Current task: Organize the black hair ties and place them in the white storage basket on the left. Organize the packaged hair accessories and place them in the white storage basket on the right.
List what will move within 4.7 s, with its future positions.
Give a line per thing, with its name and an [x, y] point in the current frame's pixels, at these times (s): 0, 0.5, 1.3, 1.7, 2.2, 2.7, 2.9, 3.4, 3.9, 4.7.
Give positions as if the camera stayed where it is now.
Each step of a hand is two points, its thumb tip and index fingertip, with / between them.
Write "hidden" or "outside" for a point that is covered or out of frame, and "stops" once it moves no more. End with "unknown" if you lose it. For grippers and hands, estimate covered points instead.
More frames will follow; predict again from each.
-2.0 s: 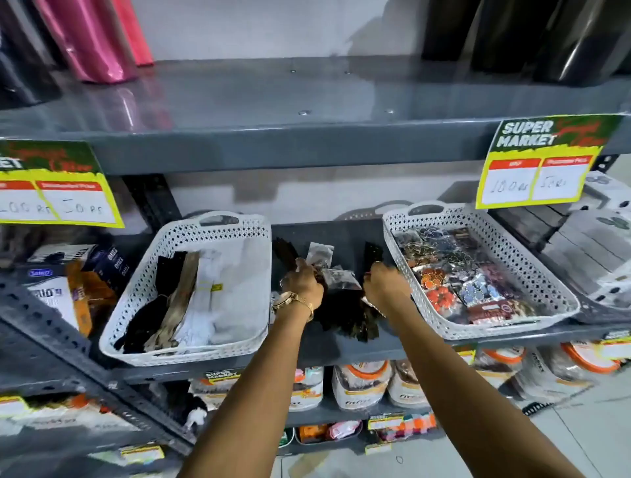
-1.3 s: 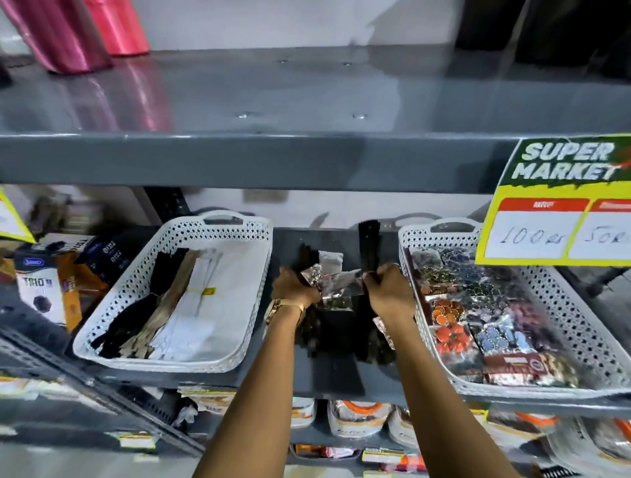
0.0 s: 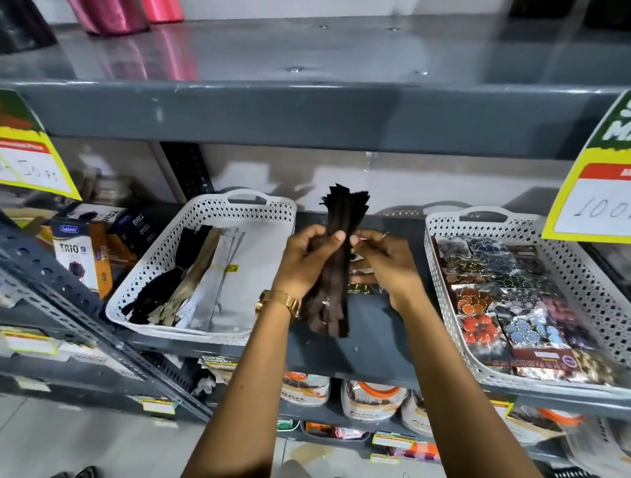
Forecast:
brown zipper bundle: [328, 271] [281, 250] [328, 282] [324, 281] [317, 264] [321, 268] [319, 267] [320, 276] stops
black zipper bundle: [345, 256] [295, 230] [329, 265] [347, 266] [351, 267] [361, 273] stops
packet of pink buttons: [428, 311] [428, 311] [428, 311] hidden hidden hidden hidden hidden hidden [495, 301]
packet of gold buttons: [363, 287] [363, 287] [381, 291] [391, 293] [390, 297] [390, 297] [389, 297] [393, 303] [396, 309] [400, 301]
clear packet of bronze buttons: [366, 274] [366, 274] [417, 300] [417, 295] [416, 288] [418, 290] [419, 289] [421, 291] [416, 285] [429, 240]
small clear button packet: [338, 253] [338, 253] [355, 295] [371, 296] stops
left hand: [341, 235]/[341, 239] [290, 219]/[291, 226] [330, 266]/[316, 258] [318, 271]/[306, 253] [333, 303]/[317, 275] [313, 295]/[313, 270] [323, 304]/[311, 283] [409, 279]/[397, 255] [412, 274]/[407, 274] [429, 248]/[428, 232]
right hand: [355, 237]/[351, 234] [296, 280]/[303, 247] [355, 283]/[368, 257] [375, 307]/[403, 275] [375, 319]/[407, 283] [375, 323]/[404, 288] [374, 325]/[404, 290] [376, 319]/[416, 292] [405, 327]/[422, 293] [510, 309]/[520, 297]

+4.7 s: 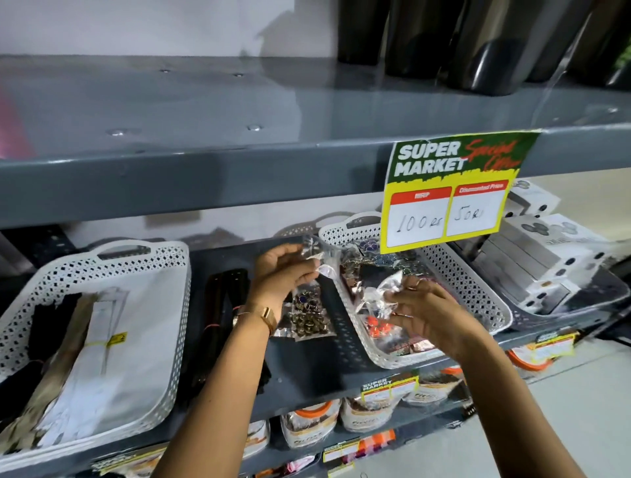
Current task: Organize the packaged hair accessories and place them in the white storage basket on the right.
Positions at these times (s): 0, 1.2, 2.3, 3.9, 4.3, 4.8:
packet of pink buttons: [380, 299] hidden [421, 307] stops
packet of gold buttons: [310, 317] [310, 317] [385, 261] [404, 284] stops
clear packet of bronze buttons: [320, 256] [377, 322] stops
small silvery button packet: hidden [299, 276] [299, 276] [288, 278] [312, 272] [343, 264]
small clear button packet: [284, 325] [284, 325] [284, 325] [293, 322] [303, 280] [332, 272]
packet of dark jeweled buttons: [306, 294] [302, 300] [350, 258] [373, 290] stops
left hand: [323, 264]/[318, 250] [306, 290]/[291, 291] [345, 254]/[342, 240] [302, 316]/[284, 312] [298, 276]/[293, 271] unknown
right hand: [395, 299]/[399, 287] [361, 287]/[347, 273] [399, 256]/[407, 239] [293, 276]/[296, 271] unknown

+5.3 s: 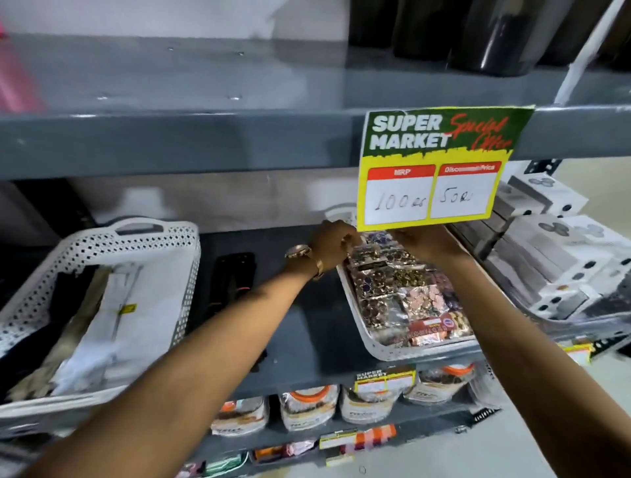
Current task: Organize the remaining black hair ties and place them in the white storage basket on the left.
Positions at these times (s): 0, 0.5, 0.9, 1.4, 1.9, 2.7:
brown zipper bundle: [218, 291] [214, 291] [223, 290] [108, 279] [109, 316] [146, 290]
black zipper bundle: [243, 291] [250, 310] [265, 308] [248, 264] [164, 301] [178, 308]
left hand: [345, 241]/[357, 242] [223, 307]/[213, 294] [227, 340]/[229, 314] [112, 286]/[124, 248] [117, 323]/[132, 305] [120, 332]/[146, 291]
right hand: [395, 232]/[394, 231] [234, 296]/[257, 292] [254, 301]/[270, 300] [225, 256]/[224, 239] [133, 314]/[142, 292] [141, 360]/[162, 310]

